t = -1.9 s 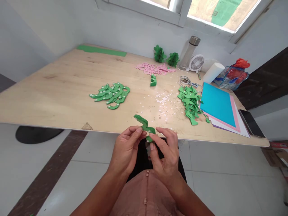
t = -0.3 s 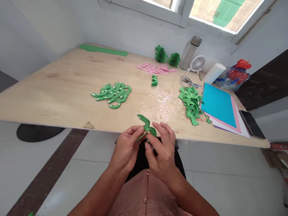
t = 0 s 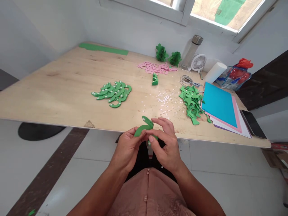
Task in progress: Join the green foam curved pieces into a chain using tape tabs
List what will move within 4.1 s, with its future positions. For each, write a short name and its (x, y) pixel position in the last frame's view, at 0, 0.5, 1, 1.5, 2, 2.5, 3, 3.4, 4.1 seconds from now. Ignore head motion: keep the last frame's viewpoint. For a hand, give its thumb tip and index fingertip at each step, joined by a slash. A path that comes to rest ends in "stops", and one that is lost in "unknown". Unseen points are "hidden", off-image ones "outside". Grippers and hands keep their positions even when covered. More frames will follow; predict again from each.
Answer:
green foam curved piece stack: (148, 127) (149, 129) (151, 130) (151, 129) (150, 132) (152, 133) hidden hidden (149, 128)
left hand: (148, 131)/(147, 131) (151, 132)/(152, 131) (155, 134)/(154, 133) (154, 135)/(153, 135) (153, 137)/(154, 138) (152, 138)/(154, 141) (152, 138)/(152, 143) (152, 138)/(152, 144) (147, 130)/(147, 133)
right hand: (153, 137)/(145, 132) (155, 134)/(149, 132) (153, 134)/(149, 133) (154, 134)/(149, 132) (155, 132)/(151, 133) (153, 136)/(150, 135) (150, 131)/(151, 135) (149, 132)/(150, 135) (155, 134)/(151, 131)

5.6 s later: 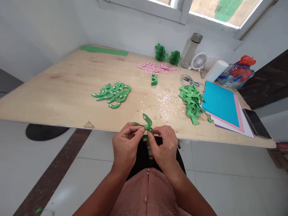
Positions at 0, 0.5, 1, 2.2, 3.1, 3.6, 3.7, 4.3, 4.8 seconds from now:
left hand: (144, 129)/(144, 131) (145, 129)/(144, 130) (144, 124)/(143, 126) (148, 128)/(147, 129) (148, 127)/(146, 129) (147, 127)/(146, 129) (145, 126)/(148, 127) (151, 130)/(146, 134) (143, 130)/(139, 120)
right hand: (152, 133)/(152, 135) (154, 131)/(151, 136) (164, 125)/(160, 123) (150, 130)/(150, 134) (152, 130)/(150, 136) (151, 134)/(149, 137) (151, 135)/(149, 137) (149, 137)/(148, 141) (149, 136)/(149, 141)

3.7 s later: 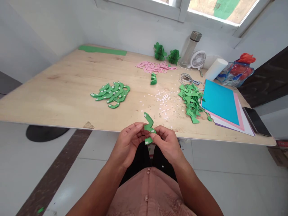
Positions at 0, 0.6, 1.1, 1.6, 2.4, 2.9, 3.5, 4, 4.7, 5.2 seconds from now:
green foam curved piece stack: (149, 128) (147, 128) (147, 128) (150, 140) stops
left hand: (144, 126)/(147, 126) (150, 129)/(146, 134) (142, 129)/(138, 120) (144, 140)/(153, 135) (145, 143)/(153, 137) (145, 148)/(155, 136) (142, 146)/(152, 135) (142, 146)/(153, 137) (145, 148)/(153, 138) (145, 147)/(152, 135)
right hand: (150, 134)/(149, 137) (148, 137)/(147, 140) (148, 136)/(149, 140) (148, 140)/(150, 146) (152, 135)/(148, 145) (152, 136)/(151, 145) (152, 138)/(150, 143) (151, 140)/(148, 145) (151, 142)/(148, 146) (151, 143)/(147, 146)

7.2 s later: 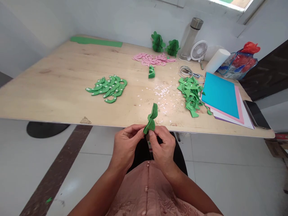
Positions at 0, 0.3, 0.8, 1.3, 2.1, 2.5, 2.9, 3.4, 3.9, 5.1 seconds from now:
green foam curved piece stack: (152, 120) (152, 119) (154, 118) (154, 119) (156, 117) (154, 115) (153, 114) (155, 112) stops
left hand: (148, 129)/(147, 128) (147, 129)/(147, 127) (148, 130)/(148, 130) (147, 130)/(149, 129) (143, 119)/(144, 117) (146, 124)/(147, 128) (140, 118)/(142, 116) (148, 124)/(147, 129) (142, 117)/(143, 122) (149, 120)/(149, 123)
right hand: (152, 132)/(145, 134) (152, 131)/(145, 134) (154, 131)/(148, 133) (153, 131)/(150, 132) (156, 127)/(155, 129) (155, 126)/(154, 126) (154, 124)/(154, 126) (155, 123)/(153, 124) stops

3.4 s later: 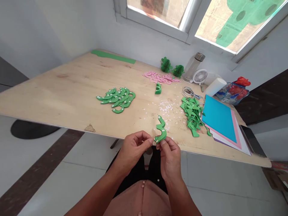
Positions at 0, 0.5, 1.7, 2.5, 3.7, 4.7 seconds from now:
left hand: (156, 140)/(153, 145) (151, 133)/(150, 138) (157, 137)/(155, 140) (158, 142)/(155, 144) (156, 145)/(157, 151) (157, 144)/(154, 147)

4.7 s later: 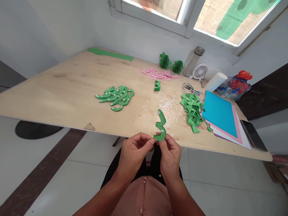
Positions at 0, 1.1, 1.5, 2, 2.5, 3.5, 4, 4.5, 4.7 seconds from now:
green foam curved piece stack: (161, 127) (158, 126) (155, 125) (155, 126) (153, 131) (150, 147) (152, 151) (148, 158) (150, 158)
left hand: (156, 141)/(154, 143) (156, 140)/(153, 140) (154, 138)/(150, 139) (154, 139)/(151, 139) (153, 145)/(149, 149) (155, 155)/(151, 156) (158, 159)/(153, 159) (154, 161)/(148, 161) (155, 158)/(150, 157)
right hand: (160, 137)/(155, 135) (157, 138)/(153, 135) (156, 140)/(153, 134) (156, 137)/(151, 135) (155, 141)/(152, 141) (157, 156)/(152, 153) (159, 160)/(155, 151) (155, 165)/(151, 155) (156, 167)/(152, 157)

